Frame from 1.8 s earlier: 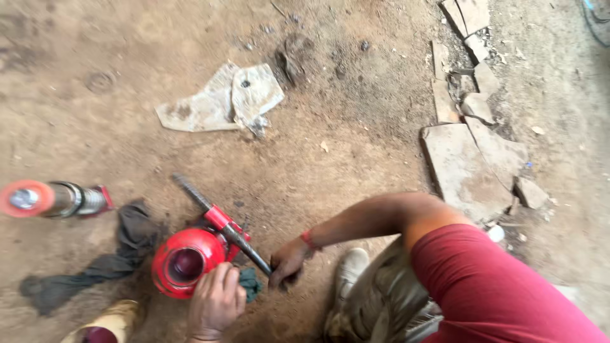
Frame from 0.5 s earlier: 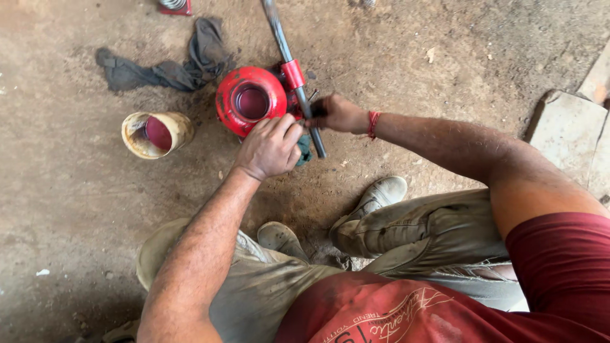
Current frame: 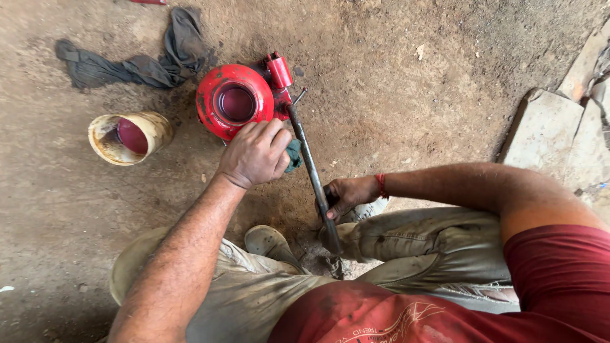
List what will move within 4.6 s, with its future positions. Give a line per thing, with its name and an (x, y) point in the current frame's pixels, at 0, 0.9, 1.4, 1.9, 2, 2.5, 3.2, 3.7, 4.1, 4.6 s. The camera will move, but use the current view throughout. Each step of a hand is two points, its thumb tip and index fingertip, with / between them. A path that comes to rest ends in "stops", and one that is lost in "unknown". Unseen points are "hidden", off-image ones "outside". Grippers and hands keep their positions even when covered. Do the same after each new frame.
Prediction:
dark metal rod: (315, 181) (351, 91) stops
dark green rag: (293, 155) (296, 156) (296, 154) (323, 176) (315, 153) (330, 164) (335, 177) (334, 161) (329, 162) (343, 171)
left hand: (284, 148)/(282, 140) (291, 147)/(291, 133) (274, 127)/(292, 126) (295, 160)/(300, 150) (278, 152)/(284, 134) (314, 154)/(332, 149) (363, 148)/(382, 145) (324, 116)/(346, 113) (310, 123)/(338, 115) (324, 125)/(346, 123)
right hand: (328, 218)/(322, 216) (382, 198)/(358, 162) (348, 235)/(352, 187) (355, 203)/(378, 191) (370, 199)/(385, 183) (356, 223)/(344, 206) (350, 276)/(329, 172) (364, 208)/(351, 197) (471, 114)/(387, 69) (360, 190)/(336, 120)

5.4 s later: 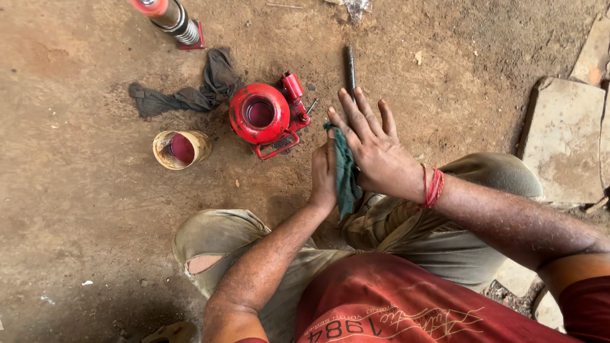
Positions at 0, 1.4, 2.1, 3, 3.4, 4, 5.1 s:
dark green rag: (344, 173) (325, 149) (318, 142) (324, 155) (324, 193) hidden (327, 211)
left hand: (333, 135)/(346, 151) (301, 116)/(332, 114) (309, 135)/(323, 128) (299, 128)/(319, 121) (330, 144)/(337, 144) (330, 136)/(336, 122) (351, 172)/(354, 154)
right hand: (358, 169)/(335, 113) (457, 67)/(391, 40) (321, 228)/(298, 151) (320, 203)/(308, 146) (325, 180)/(311, 138) (328, 185)/(312, 144) (332, 185)/(318, 161)

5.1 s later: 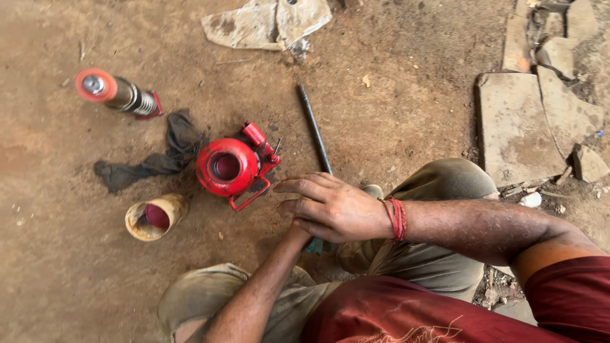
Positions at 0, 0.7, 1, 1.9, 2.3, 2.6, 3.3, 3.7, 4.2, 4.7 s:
dark green rag: (314, 245) (333, 242) (339, 235) (333, 252) (329, 258) (324, 258) (309, 265) (311, 260) (314, 255) (316, 255)
left hand: (328, 201)/(327, 183) (350, 199)/(351, 186) (353, 199)/(353, 188) (354, 218)/(353, 200) (345, 220)/(343, 209) (347, 218)/(345, 205) (348, 221)/(349, 206) (336, 222)/(337, 210) (338, 226)/(338, 213) (339, 226)/(338, 219)
right hand: (305, 227)/(285, 209) (303, 232)/(284, 215) (308, 232)/(286, 214) (309, 242)/(292, 226) (313, 241)/(297, 226) (315, 240)/(298, 225) (317, 232)/(312, 225) (307, 230)/(301, 217) (329, 228)/(318, 217) (333, 228)/(327, 219)

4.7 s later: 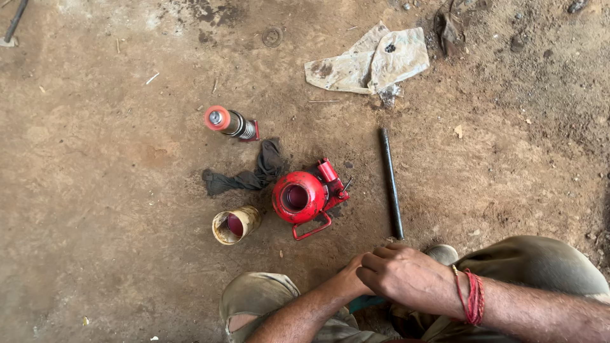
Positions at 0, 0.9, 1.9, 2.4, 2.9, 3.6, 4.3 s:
red hydraulic bottle jack body: (301, 196) (301, 196) (301, 196) (301, 196) (293, 201) (280, 297) (262, 286)
dark green rag: (364, 303) outside outside outside (236, 313) (265, 313) (272, 326)
left hand: (395, 281)/(397, 272) outside outside (279, 308)/(270, 315) (230, 269)/(238, 261) (283, 271)/(291, 274) (284, 283)/(292, 283)
right hand: (379, 290)/(374, 279) (391, 301)/(389, 297) (278, 273)/(277, 251) (300, 242)/(307, 234) (282, 237)/(300, 236) outside (193, 285)/(207, 278)

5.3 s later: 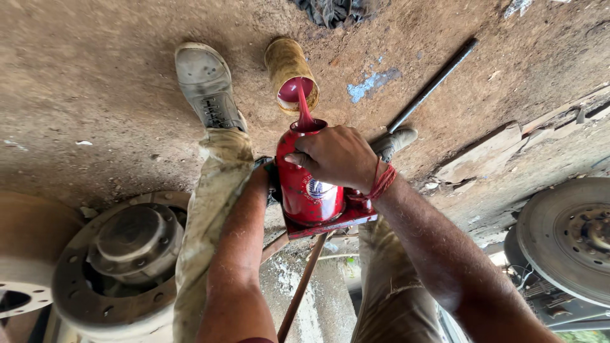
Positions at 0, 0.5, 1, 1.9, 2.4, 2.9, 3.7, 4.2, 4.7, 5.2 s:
red hydraulic bottle jack body: (311, 181) (329, 232) (359, 304) (358, 283) (361, 275) (363, 266) (364, 274) (365, 270) (358, 263) (363, 263)
dark green rag: (271, 179) (283, 219) (303, 263) (313, 255) (320, 255) (325, 251) (323, 255) (322, 244) (321, 247) (322, 240)
left hand: (305, 141)/(314, 143) (320, 173)/(330, 174) (337, 224)/(349, 225) (350, 200)/(364, 199) (338, 191)/(371, 189) (334, 186)/(367, 181) (343, 192)/(370, 187) (333, 186)/(363, 185) (329, 183)/(344, 174) (332, 185)/(353, 179)
right hand: (291, 162)/(305, 158) (298, 214)/(307, 203) (316, 314)/(332, 293) (298, 272)/(314, 258) (283, 256)/(313, 243) (287, 247)/(308, 233) (298, 256)/(319, 242) (308, 264)/(331, 252) (304, 230)/(311, 227) (303, 259)/(327, 246)

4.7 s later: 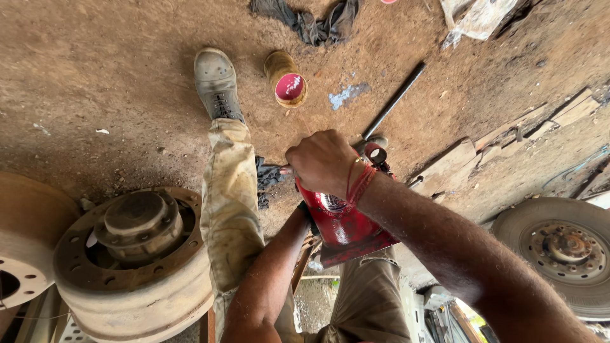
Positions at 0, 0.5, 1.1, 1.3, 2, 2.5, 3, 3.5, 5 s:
red hydraulic bottle jack body: (339, 208) (343, 209) (345, 210) (344, 210) (345, 196) (375, 136) (407, 77) (407, 81) hidden
dark green rag: (308, 216) (308, 214) (307, 215) (307, 216) (304, 212) (323, 203) (332, 205) (340, 203) hidden
left hand: (315, 161)/(327, 154) (316, 166)/(334, 161) (321, 173)/(338, 171) (329, 179)/(338, 171) (319, 168)/(335, 164) (316, 167)/(317, 165) (347, 179)/(342, 184) (328, 182)/(328, 183) unknown
right hand: (299, 163)/(304, 163) (298, 182)/(316, 173) (299, 184)/(319, 177) (298, 182)/(316, 176) (333, 214)/(346, 209) (368, 161)/(370, 160) (386, 126)/(384, 120) (364, 213)/(361, 195) unknown

